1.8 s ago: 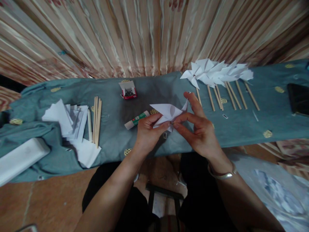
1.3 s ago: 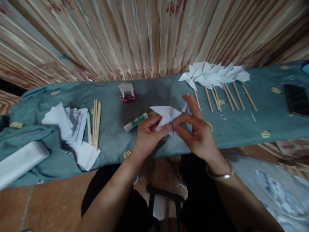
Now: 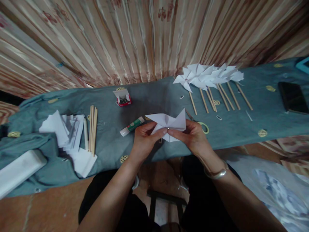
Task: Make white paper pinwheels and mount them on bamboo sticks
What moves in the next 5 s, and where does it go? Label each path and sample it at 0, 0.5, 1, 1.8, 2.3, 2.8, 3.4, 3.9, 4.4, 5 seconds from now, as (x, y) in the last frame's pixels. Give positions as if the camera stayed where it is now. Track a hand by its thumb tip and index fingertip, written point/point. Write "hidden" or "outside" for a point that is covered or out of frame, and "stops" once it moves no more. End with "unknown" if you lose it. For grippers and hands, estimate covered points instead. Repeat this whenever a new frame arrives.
white paper pinwheel with center tack: (168, 126) (171, 128) (171, 129) (170, 129) (169, 128) (174, 122) (179, 121) (179, 122) (197, 128) (167, 180)
bamboo stick: (95, 132) (95, 132) (95, 132) (95, 132) (95, 132) (95, 132) (94, 132) (94, 129) (160, 174) (165, 175)
left hand: (170, 130)/(166, 127) (171, 130)/(169, 129) (171, 130)/(169, 129) (172, 131)/(169, 127) (171, 133)/(169, 128) (145, 121)/(150, 122) (96, 128)/(94, 126) (96, 125)/(97, 121) (165, 165)/(164, 161) (168, 171)/(168, 169)
right hand: (168, 131)/(168, 126) (171, 131)/(171, 126) (172, 132)/(171, 128) (170, 132)/(169, 128) (169, 132)/(168, 129) (174, 126)/(174, 121) (180, 124)/(179, 121) (179, 125)/(179, 120) (193, 134)/(194, 130) (175, 180)/(172, 181)

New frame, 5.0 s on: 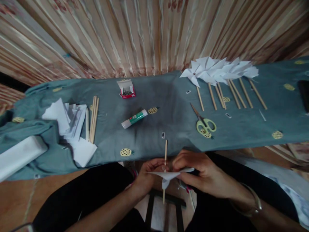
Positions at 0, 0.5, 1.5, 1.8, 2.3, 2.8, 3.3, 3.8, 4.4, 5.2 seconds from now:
white paper pinwheel with center tack: (168, 176) (168, 161) (165, 153) (165, 153) (165, 151) (166, 148) stops
bamboo stick: (165, 171) (164, 167) (164, 162) (164, 163) (164, 163) (164, 173) (168, 182) (168, 185) (168, 183) (159, 184)
left hand: (170, 166)/(169, 166) (169, 165)/(168, 167) (166, 162)/(169, 163) (165, 163)/(169, 164) (165, 163)/(169, 168) (169, 166)/(170, 171) (172, 171)/(172, 167) (173, 170)/(172, 166) (173, 169)/(172, 167) (166, 172)/(167, 168)
right hand: (177, 176)/(174, 177) (176, 162)/(173, 161) (172, 155)/(170, 151) (172, 154)/(170, 151) (173, 151)/(170, 150) (169, 146)/(173, 149) (167, 146)/(169, 145) stops

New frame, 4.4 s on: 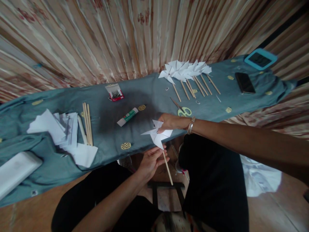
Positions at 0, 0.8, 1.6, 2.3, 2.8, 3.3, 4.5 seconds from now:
white paper pinwheel with center tack: (158, 133) (157, 133) (159, 126) (150, 97) (149, 90) (143, 87) (150, 86)
bamboo stick: (165, 159) (159, 160) (162, 157) (157, 125) (157, 115) (152, 113) (156, 113)
left hand: (167, 148)/(166, 148) (162, 149)/(162, 149) (164, 144)/(165, 145) (160, 115)/(158, 114) (159, 107)/(156, 107) (154, 105)/(150, 105) (160, 113)/(158, 112)
right hand: (159, 134)/(159, 133) (158, 134)/(160, 132) (157, 121)/(162, 122) (166, 97)/(166, 104) (161, 109)/(160, 116) (155, 125)/(154, 128) (163, 110)/(161, 115)

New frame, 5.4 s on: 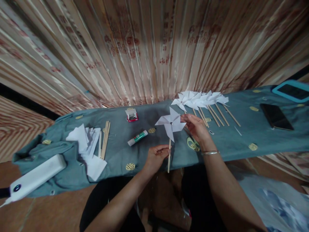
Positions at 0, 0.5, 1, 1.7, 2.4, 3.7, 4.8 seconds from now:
right hand: (187, 115)/(184, 116) (183, 119)/(181, 119) (181, 123)/(181, 123) (183, 125)/(183, 125) (180, 126)/(181, 128) (173, 134)/(174, 134) (184, 123)/(185, 124)

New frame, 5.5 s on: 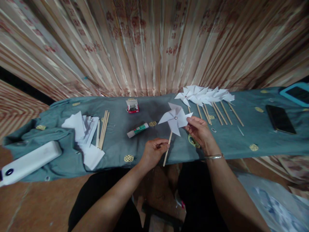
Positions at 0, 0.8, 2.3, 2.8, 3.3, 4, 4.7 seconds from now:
right hand: (187, 119)/(188, 121) (183, 123)/(185, 125) (180, 125)/(178, 126) (187, 119)/(185, 118) (185, 120)/(185, 120) (183, 122)/(183, 121) (179, 127)/(178, 125)

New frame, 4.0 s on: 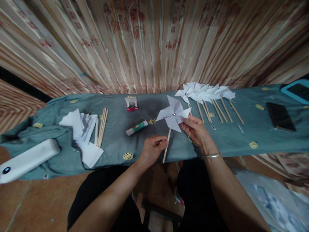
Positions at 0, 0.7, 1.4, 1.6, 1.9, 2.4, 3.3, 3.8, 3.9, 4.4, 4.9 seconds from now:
white paper pinwheel with center tack: (174, 114) (175, 112) (183, 109) (185, 109) (186, 109) (184, 109) (184, 109) (183, 109) (183, 110) (183, 114) (179, 112)
bamboo stick: (168, 139) (169, 138) (177, 135) (179, 135) (180, 135) (178, 134) (177, 135) (177, 135) (177, 136) (176, 139) (173, 137)
left hand: (170, 143)/(171, 141) (171, 142)/(172, 140) (181, 141)/(178, 138) (181, 139)/(181, 137) (181, 138)/(182, 136) (179, 138)/(180, 135) (178, 139)/(179, 136) (178, 139)/(180, 137) (178, 139)/(179, 137) (177, 143)/(178, 140) (174, 140)/(175, 138)
right hand: (183, 120)/(182, 118) (178, 125)/(177, 123) (198, 115)/(195, 117) (203, 114)/(198, 115) (202, 116)/(201, 118) (197, 121)/(195, 122) (188, 126)/(187, 128) (187, 126)/(184, 127) (192, 123)/(188, 123) (203, 114)/(202, 114) (195, 119)/(195, 121)

